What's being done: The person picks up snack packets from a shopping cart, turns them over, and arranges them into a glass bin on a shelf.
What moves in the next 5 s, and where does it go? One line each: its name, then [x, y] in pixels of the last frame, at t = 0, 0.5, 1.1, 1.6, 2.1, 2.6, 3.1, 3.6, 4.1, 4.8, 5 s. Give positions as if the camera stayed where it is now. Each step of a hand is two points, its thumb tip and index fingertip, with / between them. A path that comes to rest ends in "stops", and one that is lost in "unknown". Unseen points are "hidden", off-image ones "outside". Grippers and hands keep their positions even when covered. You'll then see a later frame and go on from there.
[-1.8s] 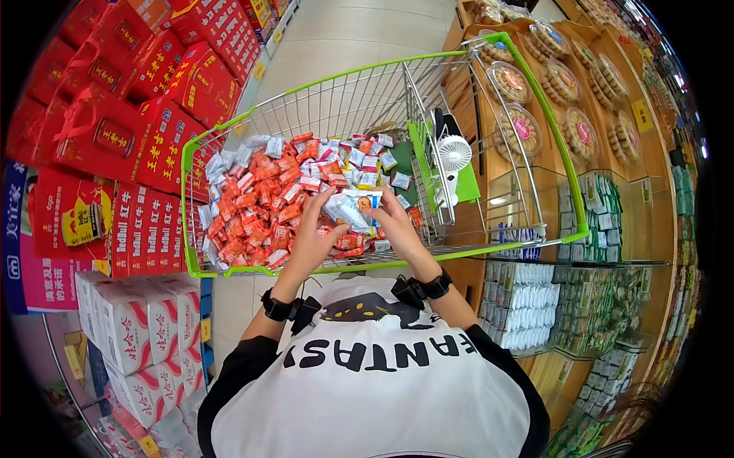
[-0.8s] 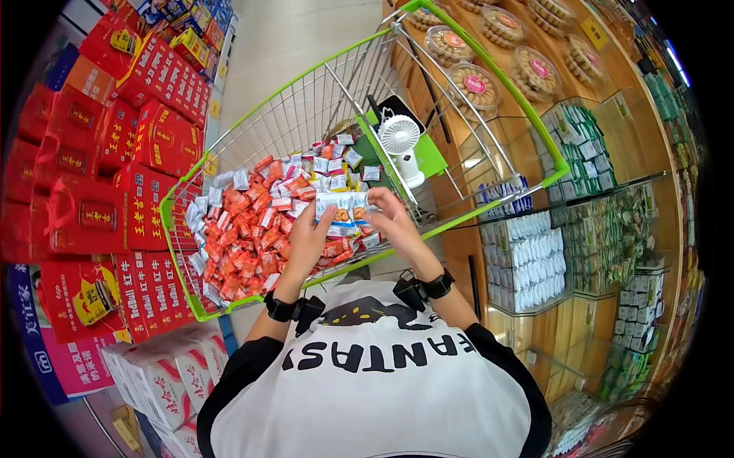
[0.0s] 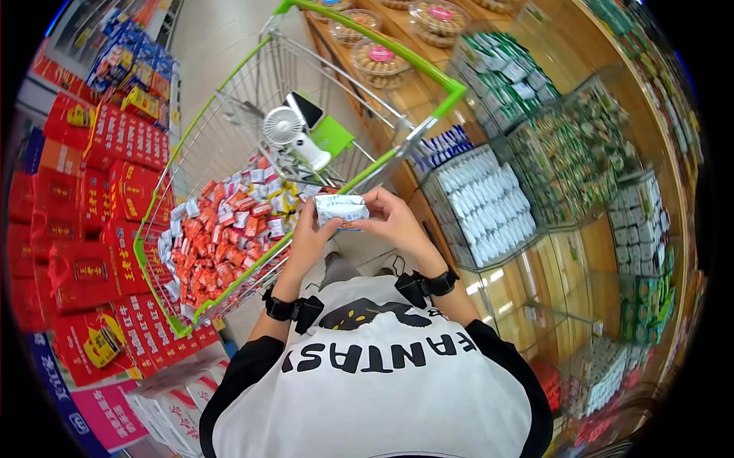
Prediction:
bunch of white and blue snack packets: [341, 208] [448, 211] [508, 168] [510, 149] [499, 150] [496, 152] stops
left hand: [341, 217]/[330, 195] [444, 219]/[443, 191] [501, 178]/[510, 155] [493, 156]/[504, 152] [487, 165]/[491, 162] [487, 165]/[490, 156] [492, 164]/[491, 158] [493, 157]/[490, 156] [491, 156]/[490, 160] stops
right hand: [354, 223]/[358, 203] [453, 227]/[463, 212] [505, 179]/[521, 164] [508, 155]/[523, 149] [500, 161]/[511, 151] [502, 165]/[510, 154] [500, 166]/[509, 153] [498, 166]/[508, 150] [495, 169]/[502, 155] [491, 171]/[500, 154] [489, 171]/[499, 154]

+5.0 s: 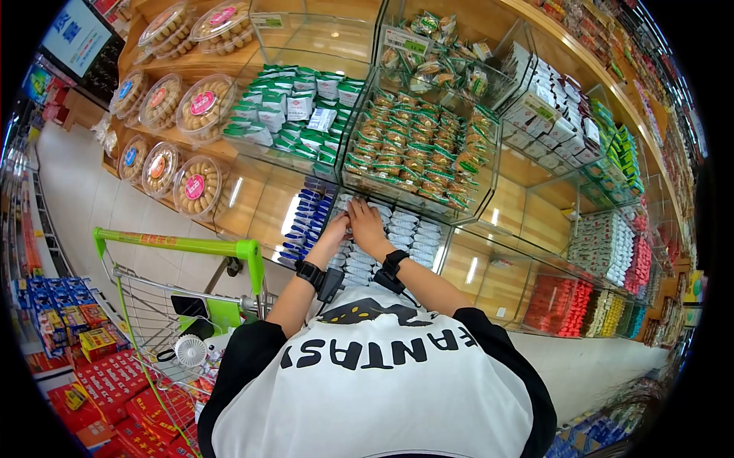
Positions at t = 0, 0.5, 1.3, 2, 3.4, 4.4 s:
left hand: [349, 216]/[353, 208] [348, 224]/[343, 208] [351, 220]/[347, 204] [324, 345]/[329, 331] [233, 449]/[229, 442] outside
right hand: [356, 222]/[351, 200] [359, 225]/[355, 202] [400, 248]/[397, 238] [337, 321]/[329, 313] [243, 436]/[239, 437] [230, 448]/[228, 447]

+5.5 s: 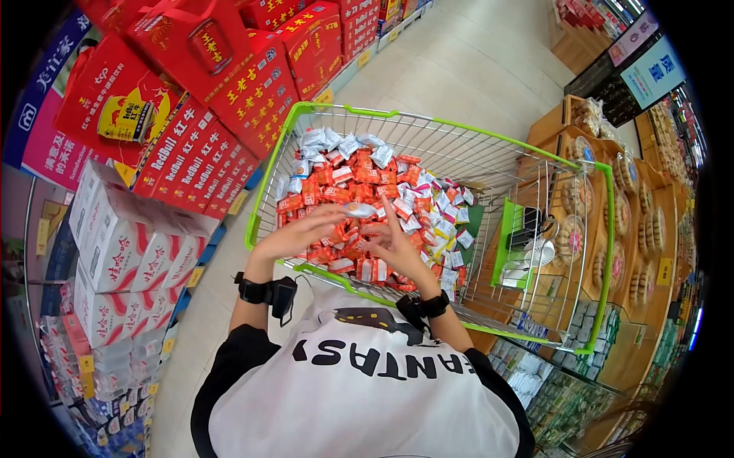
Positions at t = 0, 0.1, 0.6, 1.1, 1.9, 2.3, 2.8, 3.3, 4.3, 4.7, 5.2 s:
white and blue snack packet: [360, 211] [369, 218] [375, 219] [375, 225] [379, 231] [392, 233] [428, 259] [475, 293] [528, 351] [531, 383] [536, 407]
white and blue snack packet: hidden hidden hidden hidden hidden [328, 215] [427, 262] [476, 288] [525, 356] [524, 381] [535, 406]
left hand: [331, 226]/[346, 213] [342, 234]/[356, 226] [283, 229]/[280, 229] [283, 233]/[280, 233] [283, 230]/[279, 231] [329, 216]/[323, 218] [427, 270]/[428, 261] [465, 289]/[479, 264] [510, 357]/[523, 360] [519, 379]/[532, 382] [535, 398]/[541, 406]
right hand: [370, 239]/[378, 201] [365, 243]/[370, 204] [372, 242]/[369, 217] [372, 244]/[370, 221] [378, 252]/[376, 229] [380, 253]/[386, 228] [413, 266]/[424, 250] [473, 297]/[478, 288] [525, 357]/[534, 347] [535, 380]/[545, 363] [539, 407]/[548, 389]

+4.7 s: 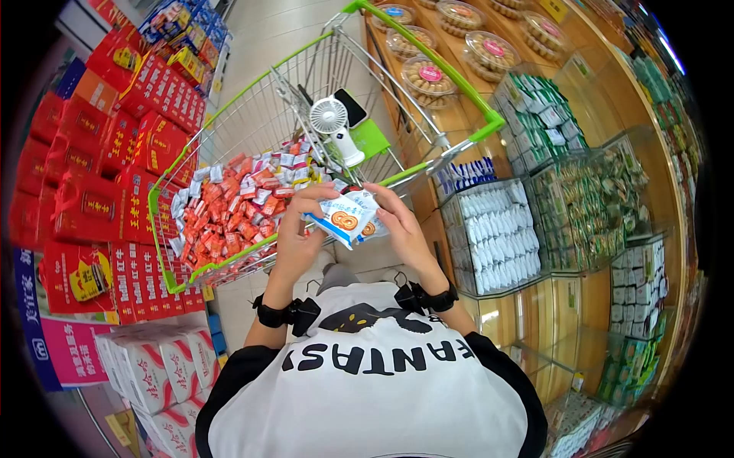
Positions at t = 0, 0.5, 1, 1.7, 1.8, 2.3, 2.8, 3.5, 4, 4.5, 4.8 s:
white and blue snack packet: [365, 214] [445, 234] [519, 233] [521, 214] [520, 210] [517, 186] [516, 191] [509, 197] stops
white and blue snack packet: [342, 219] [440, 234] [516, 229] [518, 211] [518, 208] [515, 186] [514, 190] [507, 196] stops
left hand: [330, 222]/[321, 212] [421, 225]/[432, 226] [498, 216]/[519, 212] [509, 214]/[517, 197] [502, 212]/[509, 193] [493, 214]/[501, 209] [495, 211]/[500, 208] [502, 202]/[501, 201] [505, 198]/[505, 201] stops
right hand: [377, 207]/[369, 181] [446, 230]/[446, 203] [505, 235]/[533, 214] [514, 219]/[529, 209] [513, 217]/[528, 207] [511, 191]/[527, 185] [514, 197]/[527, 191] [512, 205]/[519, 193] [510, 200]/[518, 190] [509, 200]/[514, 192] [507, 200]/[511, 192]

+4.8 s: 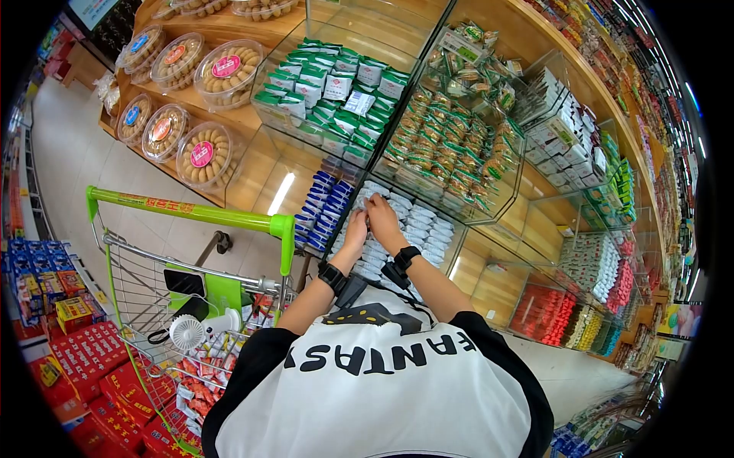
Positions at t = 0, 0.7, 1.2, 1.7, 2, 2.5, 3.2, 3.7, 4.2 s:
left hand: [363, 207]/[369, 207] [360, 212]/[367, 209] [366, 222]/[368, 211] [350, 263]/[357, 259] [329, 307]/[335, 300] [294, 381]/[296, 373] [248, 423]/[246, 417] [214, 437]/[213, 431] [209, 444]/[206, 439]
right hand: [369, 210]/[365, 198] [371, 212]/[368, 202] [404, 217]/[400, 209] [381, 269]/[377, 260] [356, 318]/[348, 307] [322, 374]/[310, 368] [271, 418]/[260, 416] [239, 428]/[231, 425] [222, 434]/[216, 433]

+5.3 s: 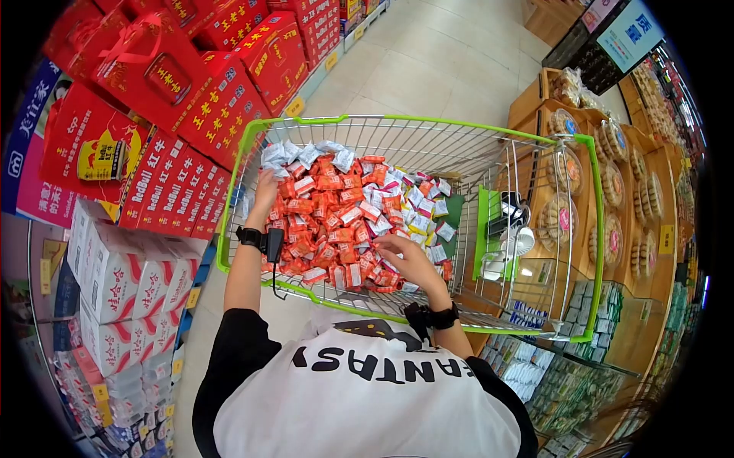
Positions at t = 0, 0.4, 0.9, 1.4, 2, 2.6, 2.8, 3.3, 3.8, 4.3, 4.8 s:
white and blue snack packet: [275, 172] [338, 196] [377, 241] [391, 243] [402, 241] [426, 260] [438, 268] [426, 271] [459, 303] [489, 346] [511, 378]
white and blue snack packet: hidden hidden hidden hidden hidden [267, 176] [269, 172] [357, 187] [468, 307] [493, 345] [514, 376]
left hand: [276, 176]/[275, 165] [320, 211]/[331, 196] [307, 206]/[316, 197] [277, 187]/[274, 180] [277, 188]/[269, 183] [280, 187]/[271, 185] [280, 182]/[270, 180] [341, 228]/[347, 199] [431, 341]/[453, 329] [454, 371]/[478, 361] [479, 394]/[497, 392]
right hand: [382, 250]/[377, 238] [377, 247]/[377, 224] [369, 243]/[369, 226] [382, 244]/[383, 227] [385, 245]/[388, 234] [409, 264]/[410, 251] [421, 270]/[424, 252] [442, 261]/[432, 250] [494, 294]/[474, 277] [503, 342]/[501, 319] [509, 377]/[523, 360]

